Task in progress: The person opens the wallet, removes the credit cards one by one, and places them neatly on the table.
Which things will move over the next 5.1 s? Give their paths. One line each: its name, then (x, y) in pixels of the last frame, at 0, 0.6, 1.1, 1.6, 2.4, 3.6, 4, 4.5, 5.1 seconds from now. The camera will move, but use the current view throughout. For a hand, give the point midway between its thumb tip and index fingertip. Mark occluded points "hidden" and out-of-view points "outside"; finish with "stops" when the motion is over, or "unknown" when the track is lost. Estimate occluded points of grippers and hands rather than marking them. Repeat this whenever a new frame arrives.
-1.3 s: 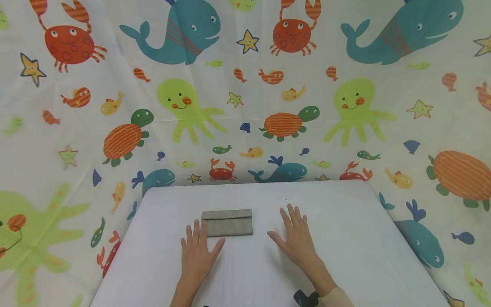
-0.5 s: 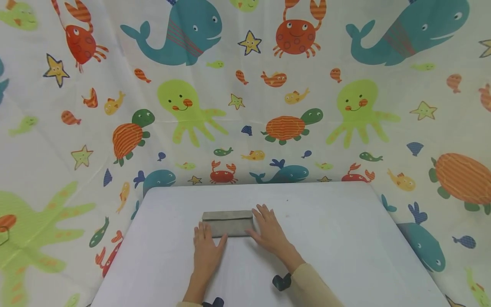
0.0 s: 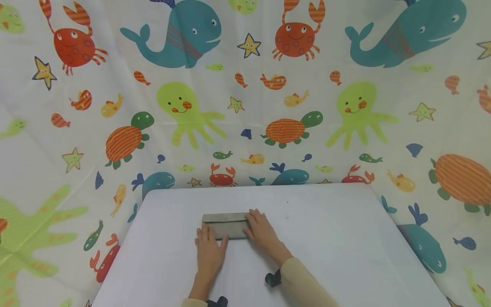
left hand: (213, 233) (212, 233) (213, 233) (213, 233) (213, 234) (213, 234) (214, 235) (214, 235) (213, 221)
right hand: (241, 223) (237, 222) (235, 222) (234, 222) (235, 220) (239, 211) (245, 215) stops

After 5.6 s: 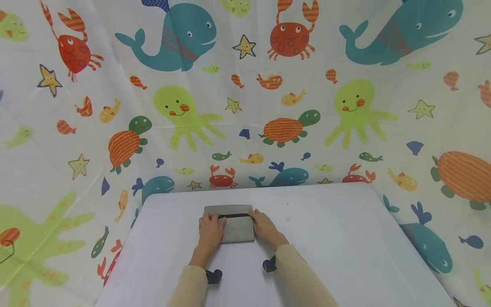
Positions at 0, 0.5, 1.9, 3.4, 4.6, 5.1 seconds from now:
gray wallet: (229, 225) (229, 226) (229, 238) stops
left hand: (217, 219) (213, 218) (205, 269) (208, 267) (208, 266) unknown
right hand: (245, 216) (246, 216) (243, 218) (235, 251) (238, 246) (243, 252)

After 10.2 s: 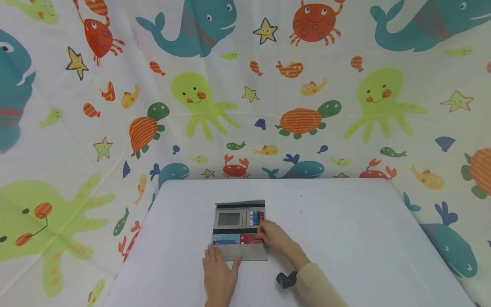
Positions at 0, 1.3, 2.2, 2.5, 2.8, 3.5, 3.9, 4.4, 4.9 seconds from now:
red VIP card: (251, 240) (251, 240) (251, 239) (252, 238) (254, 235) (265, 225) (273, 226) (282, 215) (283, 201)
right hand: (253, 238) (255, 238) (256, 236) (254, 238) (256, 234) (268, 224) (277, 223) (287, 213) (286, 201)

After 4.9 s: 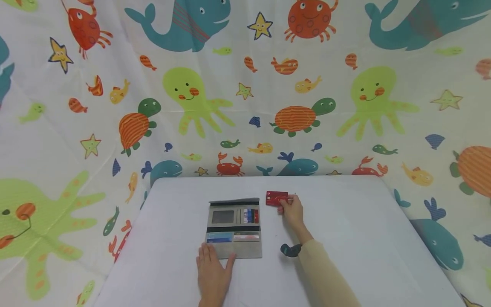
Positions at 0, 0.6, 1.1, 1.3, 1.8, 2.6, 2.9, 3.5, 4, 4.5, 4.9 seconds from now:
red VIP card: (277, 199) (274, 191) stops
right hand: (280, 199) (277, 192) (277, 190) (277, 190) (278, 190) (271, 202) (264, 211) (251, 232) (248, 237) stops

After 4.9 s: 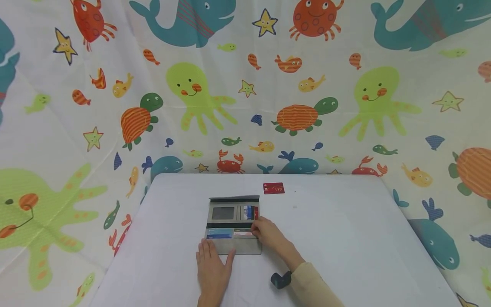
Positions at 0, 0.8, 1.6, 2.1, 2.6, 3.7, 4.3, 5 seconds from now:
pale pink card: (245, 235) (244, 234) (245, 235) (245, 234) (245, 234) (245, 234) (244, 232) (245, 223)
right hand: (247, 235) (248, 235) (247, 235) (247, 234) (247, 233) (248, 232) (248, 230) (248, 221)

